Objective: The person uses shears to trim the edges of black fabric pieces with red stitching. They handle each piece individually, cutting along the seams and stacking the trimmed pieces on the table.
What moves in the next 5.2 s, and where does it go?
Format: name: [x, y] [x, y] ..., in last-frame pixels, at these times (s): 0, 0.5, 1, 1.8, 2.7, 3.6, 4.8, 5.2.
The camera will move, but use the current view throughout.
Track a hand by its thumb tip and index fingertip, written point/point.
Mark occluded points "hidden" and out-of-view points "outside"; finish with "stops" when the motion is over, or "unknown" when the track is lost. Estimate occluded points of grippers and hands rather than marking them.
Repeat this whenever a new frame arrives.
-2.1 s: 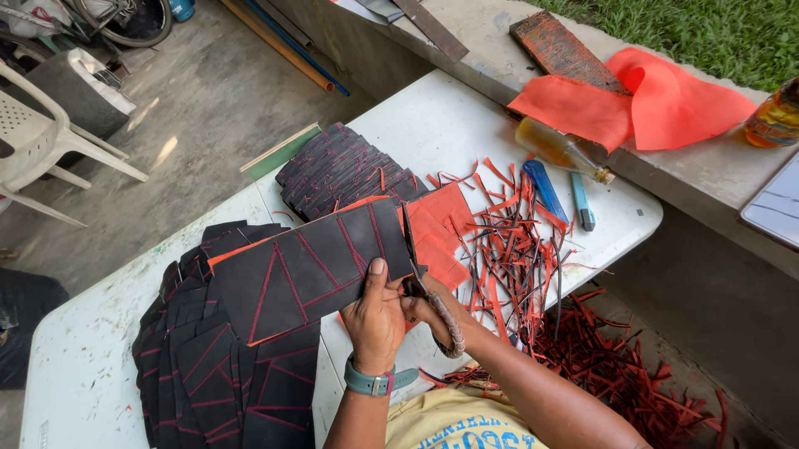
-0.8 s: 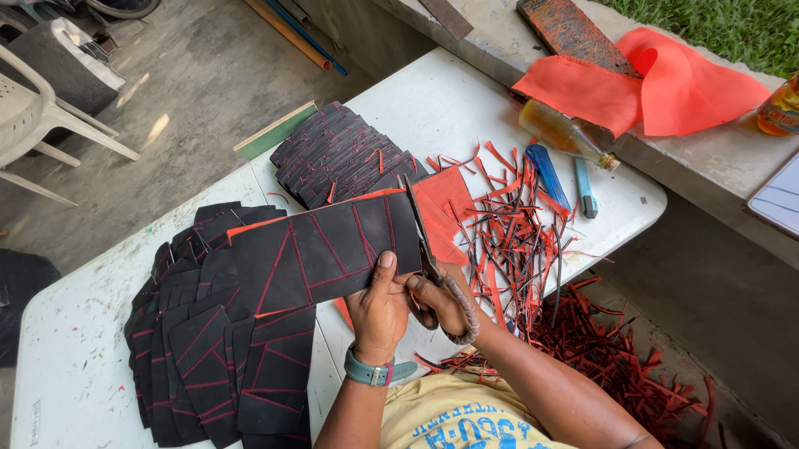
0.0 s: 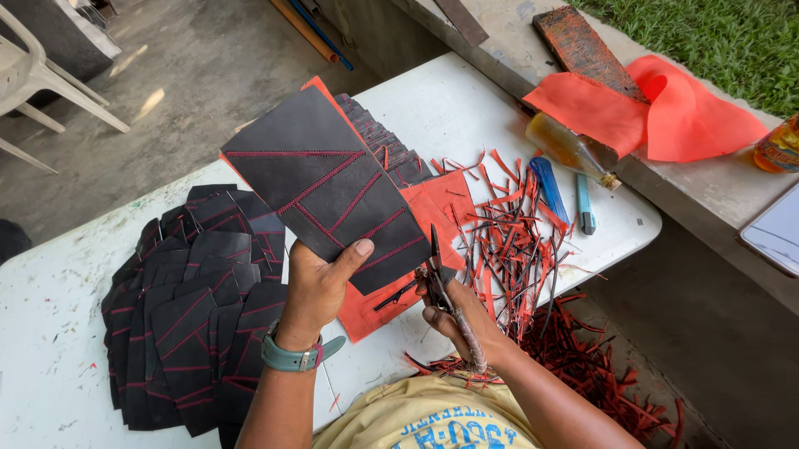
black fabric piece with red stitching and orange backing: [326, 186] [317, 186] [332, 189] [341, 190] [341, 200] [350, 221] [371, 246] [379, 265]
left hand: [368, 242]/[366, 217] [367, 248]/[366, 225] [363, 239]/[364, 216] [366, 242]/[366, 214] [347, 234]/[334, 195] [368, 248]/[352, 208] [384, 268]/[378, 240] [392, 286]/[391, 257]
right hand: [425, 316]/[423, 293] [435, 312]/[436, 311] [425, 308]/[430, 316] [426, 309]/[440, 317] [423, 314]/[428, 318] [429, 321]/[430, 314] [421, 314]/[425, 315] [426, 305]/[419, 296]

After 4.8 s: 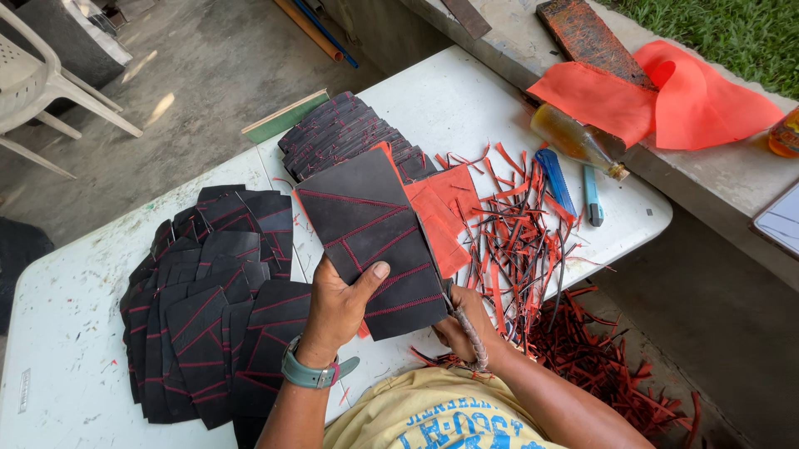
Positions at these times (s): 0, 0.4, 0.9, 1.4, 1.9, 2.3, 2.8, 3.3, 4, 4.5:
black fabric piece with red stitching and orange backing: [372, 243] [380, 262] [394, 281] [411, 307] [400, 337] [378, 270] [335, 229] [325, 238] [327, 234] [333, 235]
large metal shears with wrapped handle: [447, 294] [443, 285] [445, 279] [452, 277] [478, 255] [487, 222] [440, 273] [440, 269] stops
left hand: [385, 265]/[379, 237] [394, 282]/[392, 253] [407, 300]/[408, 273] [399, 284]/[382, 242] [401, 303]/[405, 261] [430, 271]/[427, 240] [388, 226]/[380, 200] [388, 229]/[377, 200] [386, 226]/[367, 199] [392, 230]/[382, 207]
right hand: [426, 310]/[429, 311] [430, 301]/[423, 292] [427, 302]/[424, 292] [424, 304]/[420, 275] [456, 288]/[458, 289] [443, 256]/[444, 238] [425, 295]/[424, 281] [423, 293]/[423, 278] [423, 289]/[430, 292] [425, 286]/[431, 293]

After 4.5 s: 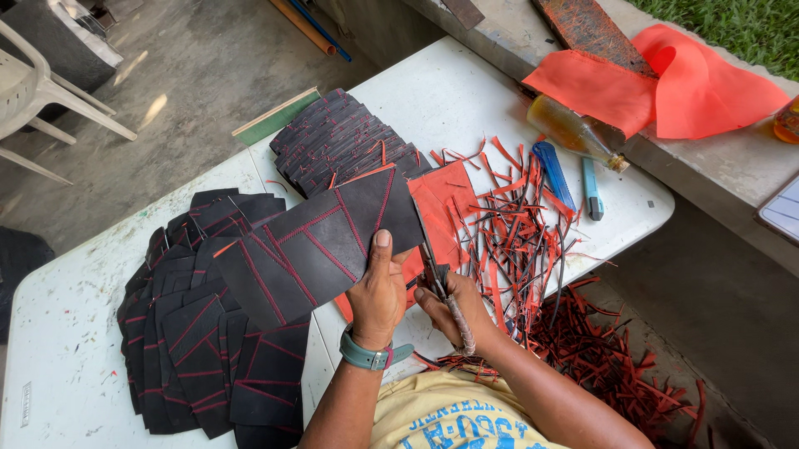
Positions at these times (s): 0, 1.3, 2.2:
black fabric piece with red stitching and orange backing: [321, 244] [310, 206] [321, 213]
large metal shears with wrapped handle: [433, 268] [453, 289] [452, 299]
left hand: [382, 237]/[372, 213] [358, 261]/[357, 237] [366, 265]/[362, 233]
right hand: [419, 292]/[426, 299] [445, 320]/[434, 306] [446, 323]/[445, 322]

